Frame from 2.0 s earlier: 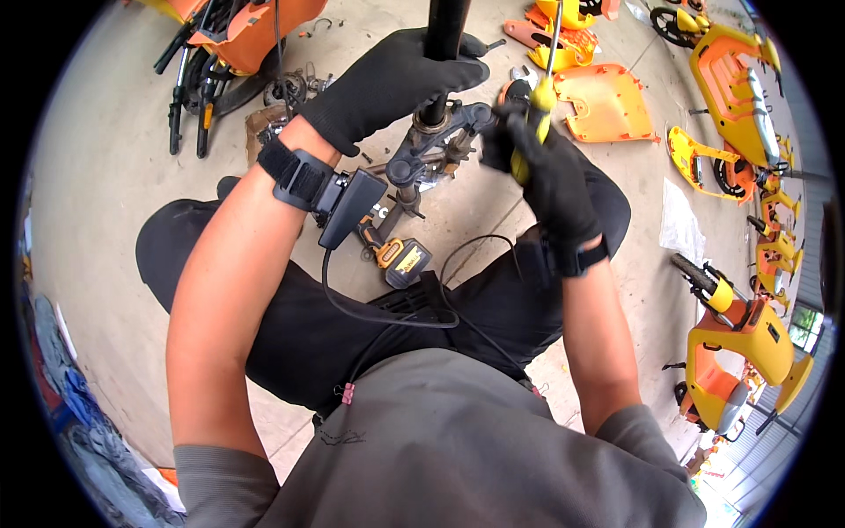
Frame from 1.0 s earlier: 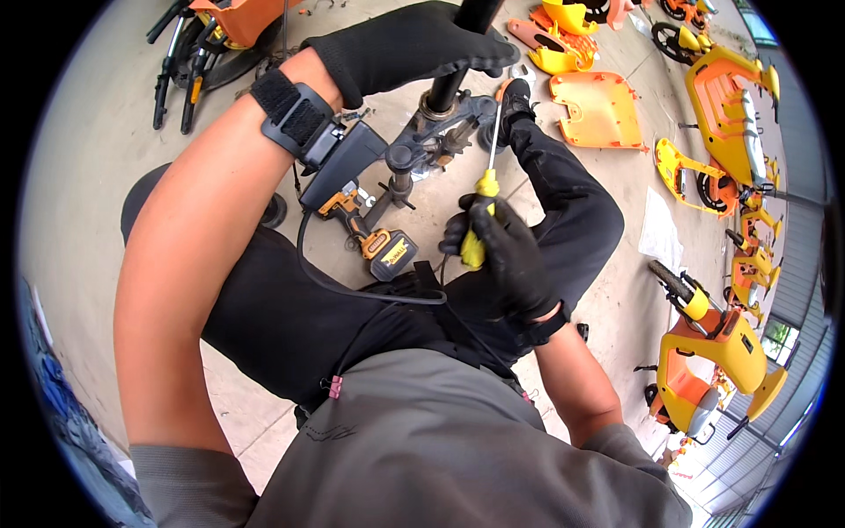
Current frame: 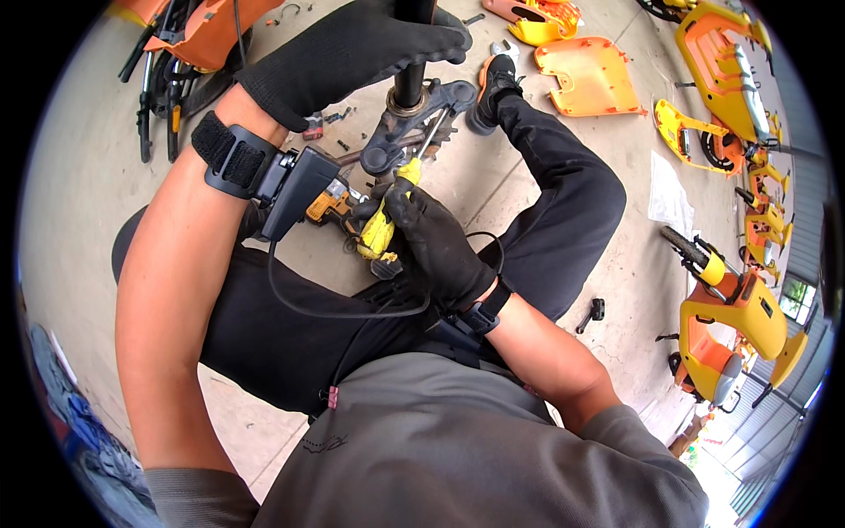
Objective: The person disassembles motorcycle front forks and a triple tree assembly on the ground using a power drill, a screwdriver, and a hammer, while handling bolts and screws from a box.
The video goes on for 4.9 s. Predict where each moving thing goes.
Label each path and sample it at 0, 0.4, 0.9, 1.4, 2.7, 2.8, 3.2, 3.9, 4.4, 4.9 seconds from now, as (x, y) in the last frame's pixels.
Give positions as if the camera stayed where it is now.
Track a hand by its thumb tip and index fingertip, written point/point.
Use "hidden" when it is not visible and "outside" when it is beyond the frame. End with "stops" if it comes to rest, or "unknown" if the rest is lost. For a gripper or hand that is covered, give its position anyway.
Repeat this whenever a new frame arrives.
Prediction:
triple tree with black steering stem: (408, 92) (405, 95) (408, 98) (477, 9) (388, 99) (383, 99) (336, 89) (308, 129) (256, 142) (271, 132)
fork leg with chrome tube and orange reflector: (440, 129) (428, 133) hidden hidden (475, 119) (479, 118) (452, 116) (429, 136) (443, 105) (458, 84)
fork leg with chrome tube and orange reflector: hidden hidden hidden hidden hidden hidden (396, 175) (387, 183) (360, 151) (381, 143)
yellow-handled screwdriver: (405, 178) (395, 173) (380, 170) (377, 172) (427, 162) (438, 169) (446, 176) (449, 184) stops
small round black fork cap: (462, 92) (457, 93) (455, 97) hidden (450, 91) (447, 93) (409, 80) (373, 121) hidden hidden
left hand: (463, 42)/(460, 45) (462, 41)/(463, 46) (484, 47)/(478, 58) (499, 61)/(463, 71) (415, 118)/(408, 90) (411, 119)/(403, 120) (374, 89)/(376, 98) (345, 133)/(342, 125) (274, 138)/(281, 116) (289, 129)/(299, 118)
right hand: (395, 194)/(371, 198) (393, 182)/(365, 186) (389, 195)/(366, 193) (383, 228)/(380, 179) (381, 186)/(360, 182) (385, 201)/(366, 199) (412, 182)/(411, 188) (418, 131)/(407, 128) (429, 98)/(419, 102) (452, 99)/(442, 102)

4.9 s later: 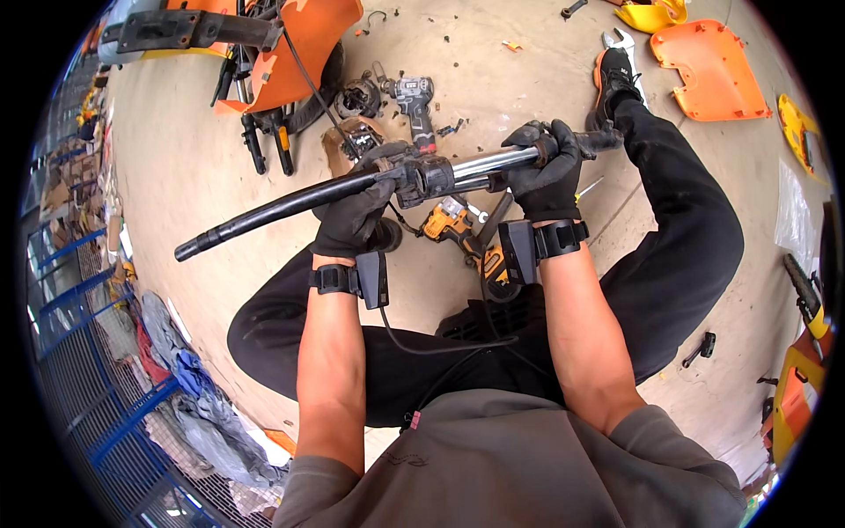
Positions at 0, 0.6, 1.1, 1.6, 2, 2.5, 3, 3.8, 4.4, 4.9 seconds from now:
triple tree with black steering stem: (366, 180) (389, 178) (428, 146) (461, 133) (491, 128) (489, 117) (464, 126) (454, 134) (423, 148) (385, 170)
fork leg with chrome tube and orange reflector: (539, 153) (537, 164) (553, 146) (488, 79) stops
fork leg with chrome tube and orange reflector: (482, 183) (498, 186) (440, 197) (473, 221) (485, 220) (481, 220) (473, 214) (475, 214) (473, 216) (464, 205)
small round black fork cap: hidden hidden (513, 142) (551, 146) (551, 142) (551, 137) (551, 132) (555, 116) (559, 102) (519, 117)
left hand: (383, 177)/(393, 161) (420, 184)/(422, 148) (459, 157)/(459, 137) (504, 160)/(497, 143) (529, 154)/(520, 147) (531, 140)/(515, 137) (506, 143)/(496, 132) (499, 146)/(494, 133) (458, 162)/(456, 156) (419, 184)/(424, 162)
right hand: (559, 123)/(547, 129) (552, 138)/(536, 139) (570, 134)/(553, 138) (576, 155)/(564, 167) (578, 160)/(585, 137) (573, 141)/(588, 118) (578, 128)/(550, 120) (553, 151)/(569, 122) (565, 95)/(549, 94) (513, 115)/(513, 113)

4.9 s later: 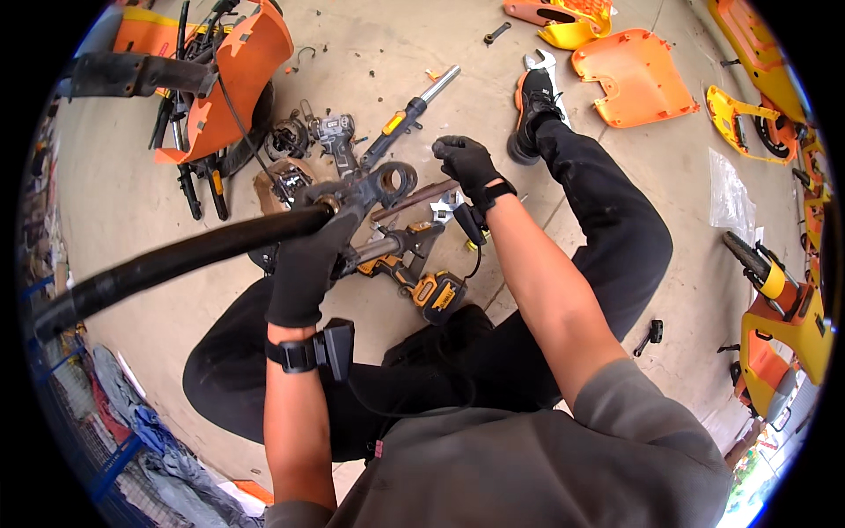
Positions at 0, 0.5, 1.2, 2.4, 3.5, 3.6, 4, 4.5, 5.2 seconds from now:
triple tree with black steering stem: (314, 218) (308, 233) (317, 229) (356, 165) (374, 162) (385, 166) (410, 171) (431, 159) (413, 168)
fork leg with chrome tube and orange reflector: (408, 115) (408, 115) (447, 102) (483, 157) stops
fork leg with chrome tube and orange reflector: (392, 244) (416, 199) (419, 201) (401, 227) (413, 235) (417, 241) (433, 241) (444, 238) (427, 236)
small round black fork cap: (441, 148) (427, 139) (409, 129) stops
left hand: (347, 228)/(351, 207) (345, 235)/(331, 210) (357, 228)/(342, 204) (385, 167)/(387, 168) (405, 170)/(400, 168) (420, 174)/(408, 170) (441, 173)/(421, 166) (460, 171)/(438, 164) (446, 176)/(426, 161)
right hand: (435, 146)/(435, 144) (400, 138)/(405, 153) (432, 132)/(433, 140) (391, 236)/(401, 222) (390, 248)/(395, 234) (395, 253)/(400, 240) (410, 249)/(414, 234) (412, 240)/(419, 224) (403, 242)/(408, 224)

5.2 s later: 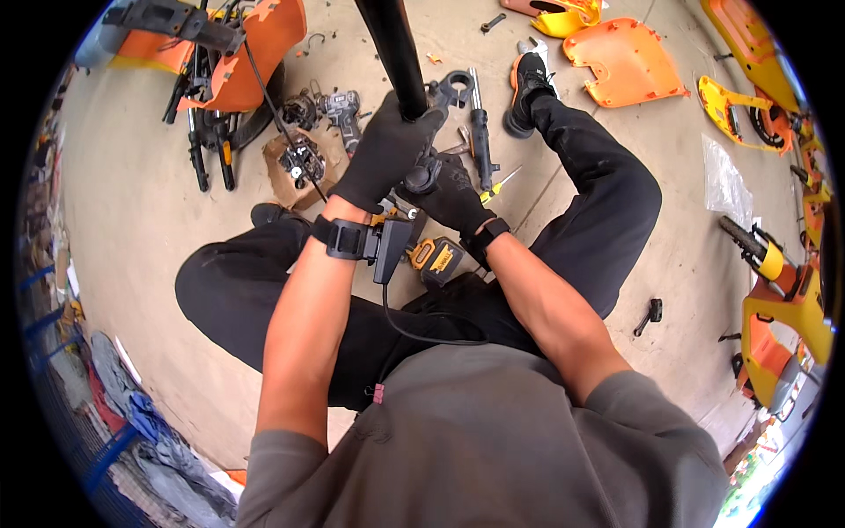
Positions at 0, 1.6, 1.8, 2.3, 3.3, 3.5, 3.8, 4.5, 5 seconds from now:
triple tree with black steering stem: (415, 107) (361, 116) (369, 139) (339, 172) (309, 174) (301, 175) (362, 126) (454, 64) (430, 65)
fork leg with chrome tube and orange reflector: (426, 185) (398, 185) (408, 209) (411, 227) (480, 185) (466, 192) (407, 213) (431, 174) (411, 150)
left hand: (443, 111)/(426, 104) (378, 143)/(381, 133) (388, 156)/(392, 144) (382, 177)/(386, 140) (321, 183)/(340, 136) (316, 183)/(335, 138) (406, 120)/(412, 125) (382, 134)/(389, 138) (416, 205)/(418, 209)
right hand: (404, 189)/(409, 174) (388, 203)/(398, 188) (387, 222)/(390, 203) (378, 241)/(374, 216) (379, 221)/(375, 197) (391, 226)/(386, 194) (395, 224)/(400, 212) (415, 160)/(421, 169) (402, 124)/(396, 134)

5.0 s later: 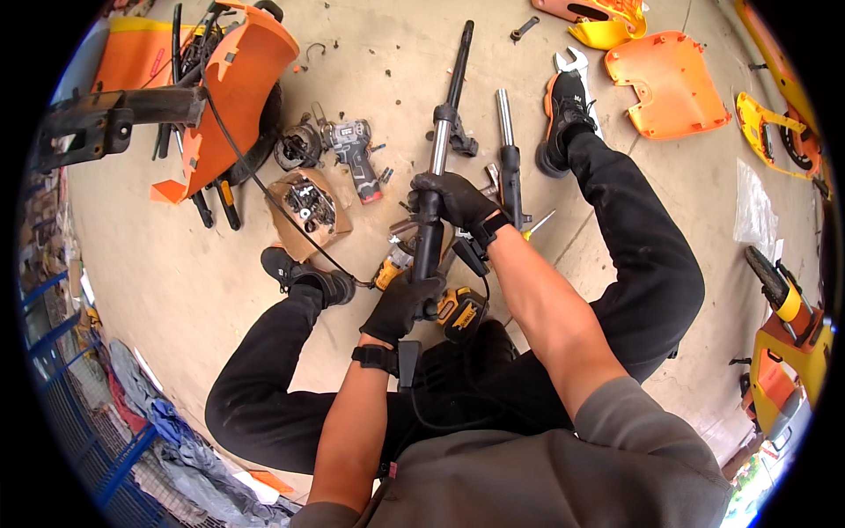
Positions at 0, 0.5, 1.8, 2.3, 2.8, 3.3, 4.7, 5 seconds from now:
triple tree with black steering stem: (452, 103) (445, 91) (445, 110) (461, 107) (480, 118) (478, 124) (447, 107) (442, 112)
fork leg with chrome tube and orange reflector: (430, 211) (423, 201) (449, 226) (442, 224) (426, 214) (430, 218) (446, 207) (449, 210)
left hand: (438, 280)/(439, 278) (435, 274)/(430, 277) (448, 296)/(438, 298) (435, 297)/(428, 298) (425, 296)/(412, 291) (436, 275)/(427, 272) (454, 272)/(453, 268) (471, 275)/(467, 274)
right hand: (419, 177)/(413, 187) (413, 165)/(413, 176) (446, 192)/(460, 197) (437, 224)/(441, 219) (419, 169)/(421, 177) (417, 191)/(422, 208) (432, 216)/(436, 212) (437, 218)/(441, 216)

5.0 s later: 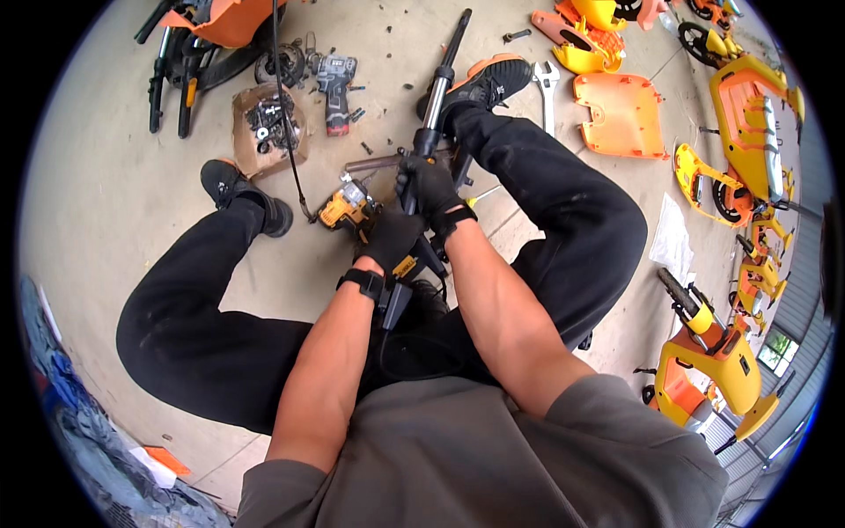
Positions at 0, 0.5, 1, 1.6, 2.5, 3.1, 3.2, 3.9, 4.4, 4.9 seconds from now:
triple tree with black steering stem: (446, 66) (453, 66) (445, 41) (446, 44) (462, 51) (463, 81) (448, 82) (436, 95) (439, 97) (451, 87)
fork leg with chrome tube and orange reflector: (421, 153) (431, 153) (416, 119) (425, 126) (412, 125) (421, 186) (414, 189) (409, 194) (413, 196) (426, 184)
left hand: (427, 220)/(421, 220) (434, 221)/(427, 211) (417, 181)/(410, 178) (430, 187)/(429, 187) (419, 184)/(417, 190) (429, 235)/(423, 227) (434, 233)/(426, 227) (416, 237)/(399, 224) (417, 235)/(398, 227) (434, 225)/(415, 223)
right hand: (409, 158)/(412, 157) (412, 162)/(416, 160) (400, 127)/(403, 125) (405, 136)/(410, 132) (452, 96)/(428, 112) (398, 154)/(410, 153) (399, 160)/(414, 158) (405, 179)/(416, 176) (411, 179)/(417, 178) (423, 167)/(430, 172)

